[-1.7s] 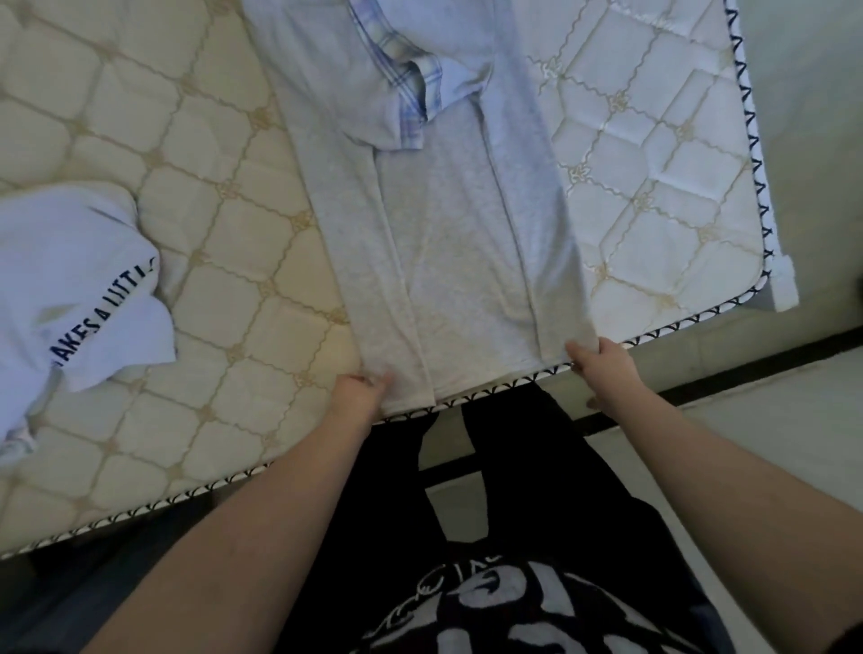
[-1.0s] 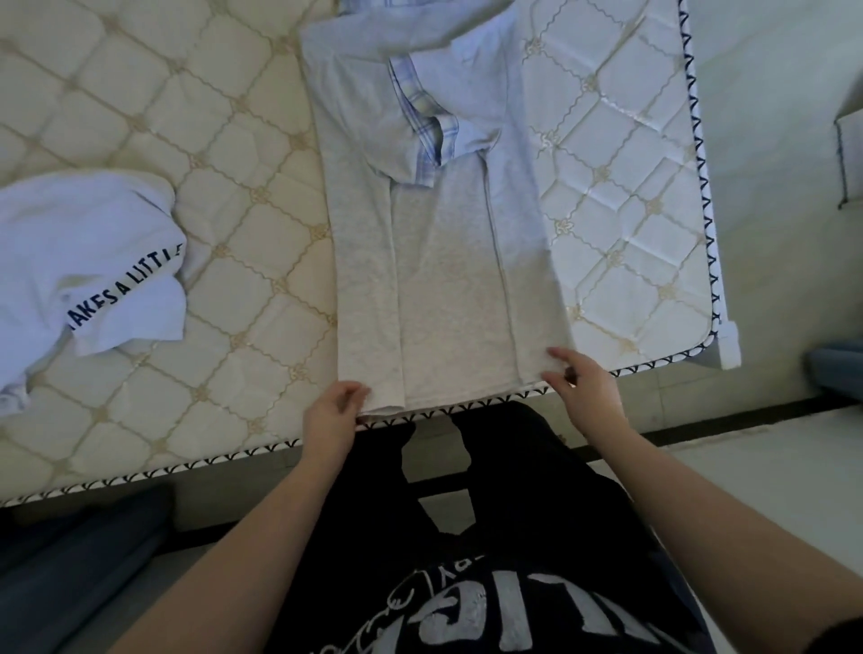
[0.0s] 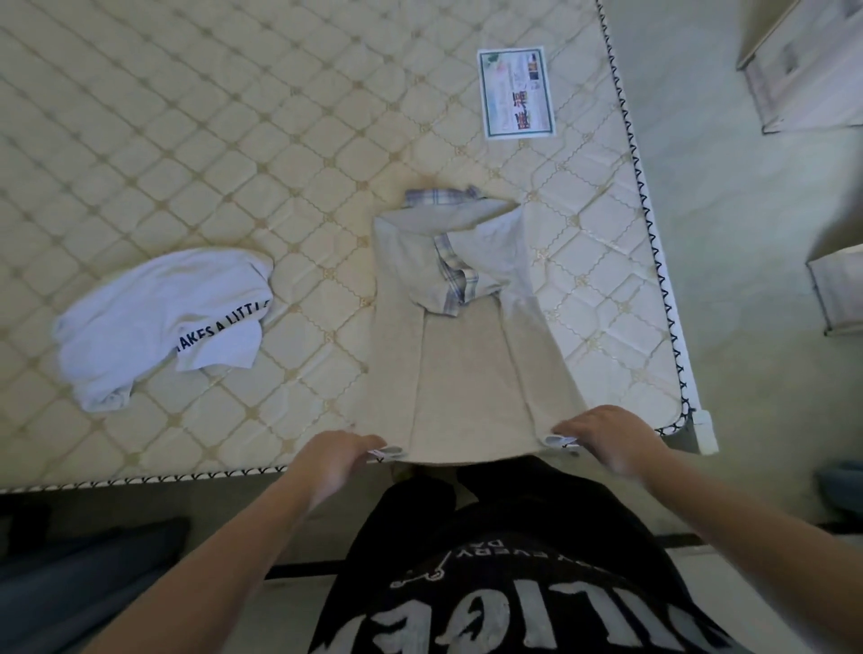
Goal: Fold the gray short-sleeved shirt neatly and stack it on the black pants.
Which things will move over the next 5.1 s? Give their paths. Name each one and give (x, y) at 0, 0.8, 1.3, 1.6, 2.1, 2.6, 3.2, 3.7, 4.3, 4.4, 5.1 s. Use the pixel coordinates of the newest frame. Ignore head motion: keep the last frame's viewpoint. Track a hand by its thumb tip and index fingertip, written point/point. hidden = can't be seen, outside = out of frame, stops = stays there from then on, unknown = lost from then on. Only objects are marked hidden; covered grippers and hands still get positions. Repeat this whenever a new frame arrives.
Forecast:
gray short-sleeved shirt with plaid collar: (461, 330) (458, 295) (448, 295) (449, 305) (447, 290) (449, 295) (450, 280) (465, 118) (457, 250) stops
left hand: (375, 449)/(388, 440) (378, 321)/(388, 323) (379, 254)/(380, 252) (385, 246)/(386, 246) (380, 231)/(385, 230) (404, 239)/(390, 236) (395, 240)/(387, 233) (380, 119)/(371, 124) (408, 319)/(404, 317) (404, 298)/(402, 306) (393, 256)/(387, 258)
right hand: (581, 435)/(549, 426) (541, 315)/(530, 312) (509, 250)/(509, 250) (500, 243)/(503, 243) (509, 228)/(508, 227) (490, 241)/(496, 229) (504, 233)/(509, 227) (541, 130)/(549, 132) (524, 324)/(513, 317) (519, 301)/(514, 299) (508, 265)/(507, 265)

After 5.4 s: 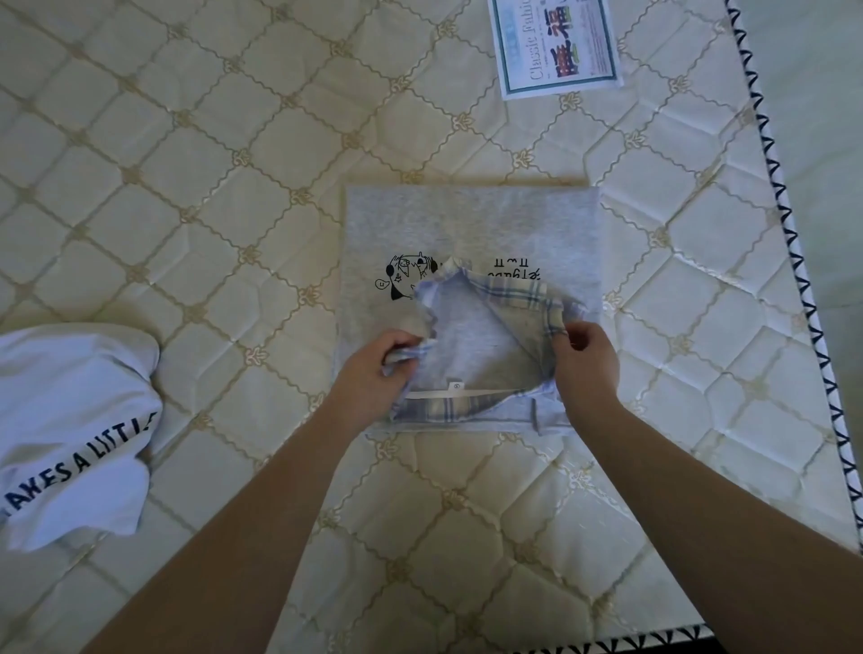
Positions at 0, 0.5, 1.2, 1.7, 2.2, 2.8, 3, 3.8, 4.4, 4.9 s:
gray short-sleeved shirt with plaid collar: (469, 305) (473, 304) (478, 302) (471, 302) (470, 303) (470, 302) (472, 302) (471, 303) (440, 338) (407, 355)
left hand: (415, 359)/(420, 348) (457, 327)/(434, 281) (467, 287)/(467, 299) (450, 334)/(438, 317) (461, 300)/(449, 313) (440, 370)/(437, 372) (438, 333)/(433, 323) (352, 384)/(337, 391) (282, 360)/(267, 354) (306, 478)/(295, 465)
right hand: (561, 331)/(559, 327) (542, 328)/(580, 310) (548, 344)/(539, 329) (491, 390)/(485, 377) (505, 353)/(512, 331) (527, 379)/(524, 363) (530, 389)/(524, 363) (580, 379)/(590, 389) (475, 484)/(484, 491) (388, 528)/(386, 541)

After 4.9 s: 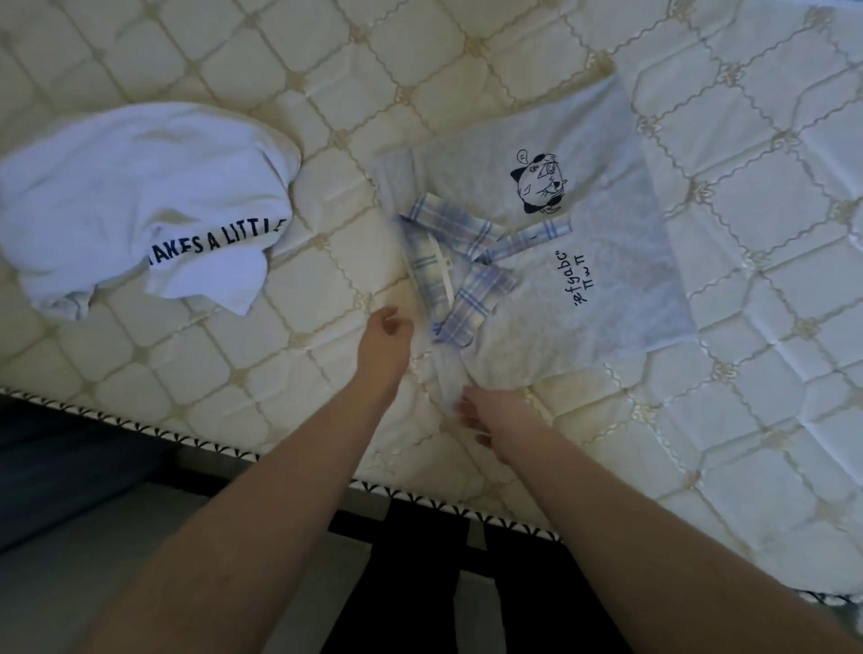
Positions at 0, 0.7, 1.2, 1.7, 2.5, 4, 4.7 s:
gray short-sleeved shirt with plaid collar: (533, 243) (513, 254) (513, 246) (524, 239) (526, 219) hidden hidden
left hand: (405, 320)/(393, 309) (457, 366)/(452, 374) (488, 393)/(469, 377) (481, 372)/(474, 372) (430, 233)/(438, 239) unknown
right hand: (460, 388)/(456, 397) (437, 195)/(418, 167) (433, 180)/(426, 137) (456, 169)/(465, 143) (615, 105)/(617, 137) unknown

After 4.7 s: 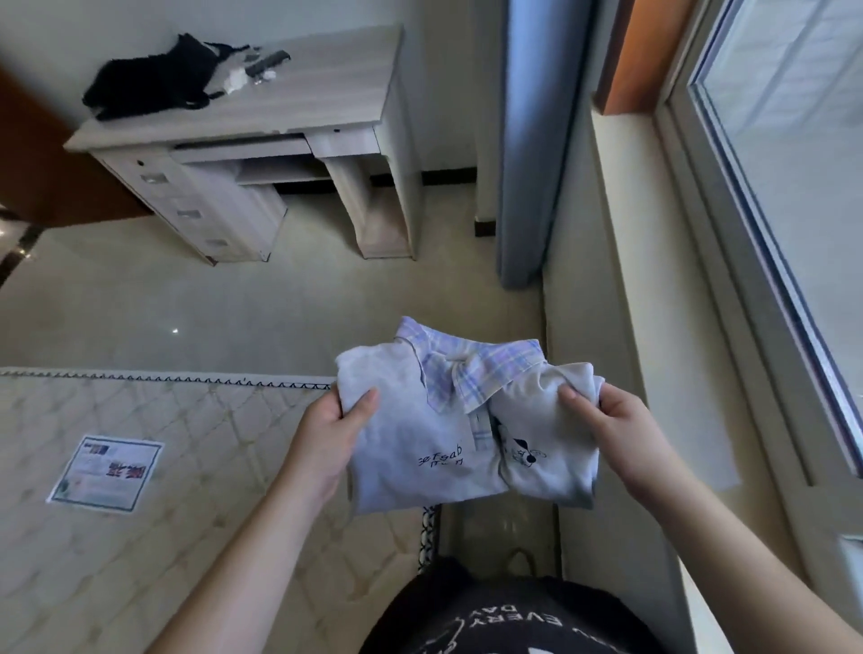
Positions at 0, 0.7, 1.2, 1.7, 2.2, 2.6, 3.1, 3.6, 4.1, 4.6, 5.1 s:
gray short-sleeved shirt with plaid collar: (468, 425) (481, 261) (448, 202) (419, 132) (384, 114) (329, 127) (218, 144) (148, 162) (54, 175) outside outside
left hand: (377, 390)/(379, 385) (420, 244)/(422, 235) (394, 196)/(394, 187) (373, 120)/(367, 128) (335, 121)/(331, 126) (278, 133)/(278, 144) (167, 163)/(166, 164) (87, 193)/(92, 199) outside/(7, 216) outside outside
right hand: (560, 390)/(559, 412) (548, 244)/(546, 259) (492, 168)/(501, 186) (441, 103)/(458, 123) (398, 80)/(397, 87) (340, 94)/(341, 101) (225, 101)/(230, 112) (154, 116)/(158, 125) (56, 141)/(64, 148) outside outside

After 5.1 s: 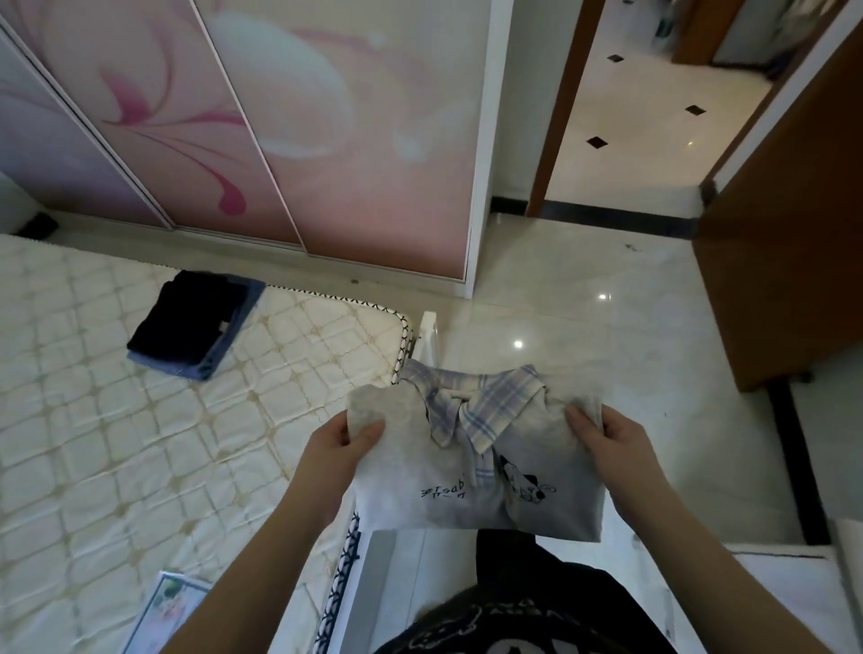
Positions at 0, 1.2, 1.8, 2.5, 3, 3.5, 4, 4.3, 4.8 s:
gray short-sleeved shirt with plaid collar: (476, 458) (401, 226) (356, 256) (339, 325) (321, 338) (307, 348) stops
left hand: (381, 423)/(384, 414) (330, 233)/(330, 235) (310, 295)/(308, 292) (307, 362)/(306, 359) (272, 362)/(273, 374) (228, 377)/(233, 392) (218, 380)/(214, 377) (221, 388)/(222, 406) (317, 405)/(315, 411)
right hand: (566, 408)/(563, 425) (432, 173)/(427, 175) (354, 207)/(351, 213) (340, 282)/(338, 286) (311, 295)/(307, 300) (284, 298)/(283, 298) (277, 292)/(271, 288) (281, 296)/(282, 292) (352, 321)/(353, 319)

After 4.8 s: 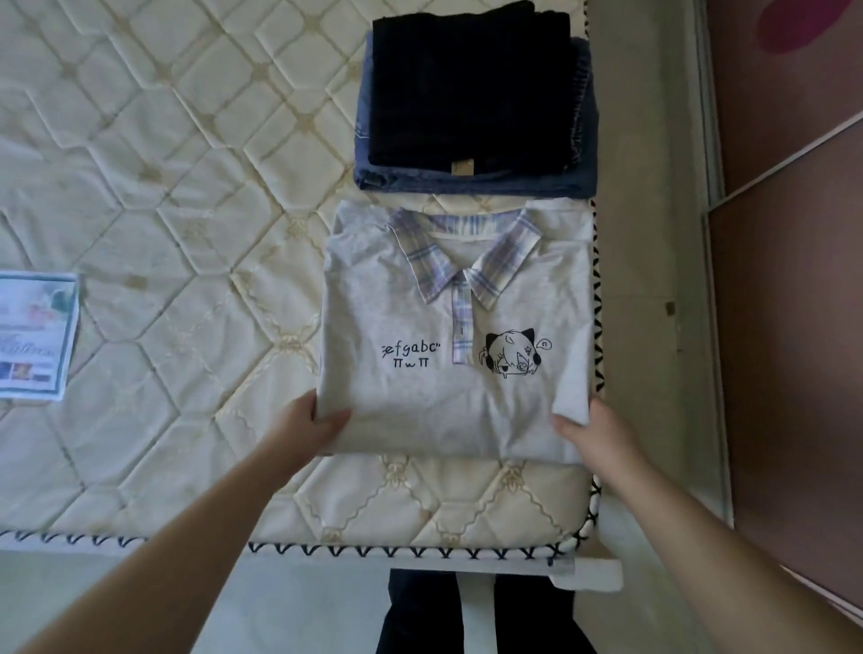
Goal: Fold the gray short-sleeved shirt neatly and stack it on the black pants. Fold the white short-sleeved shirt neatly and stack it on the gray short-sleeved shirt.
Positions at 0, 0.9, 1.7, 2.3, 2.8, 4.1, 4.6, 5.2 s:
left hand: (347, 414)/(341, 410) (426, 384)/(418, 343) (388, 517)/(370, 460) outside unknown
right hand: (547, 417)/(557, 408) (455, 389)/(467, 346) (483, 529)/(494, 459) outside unknown

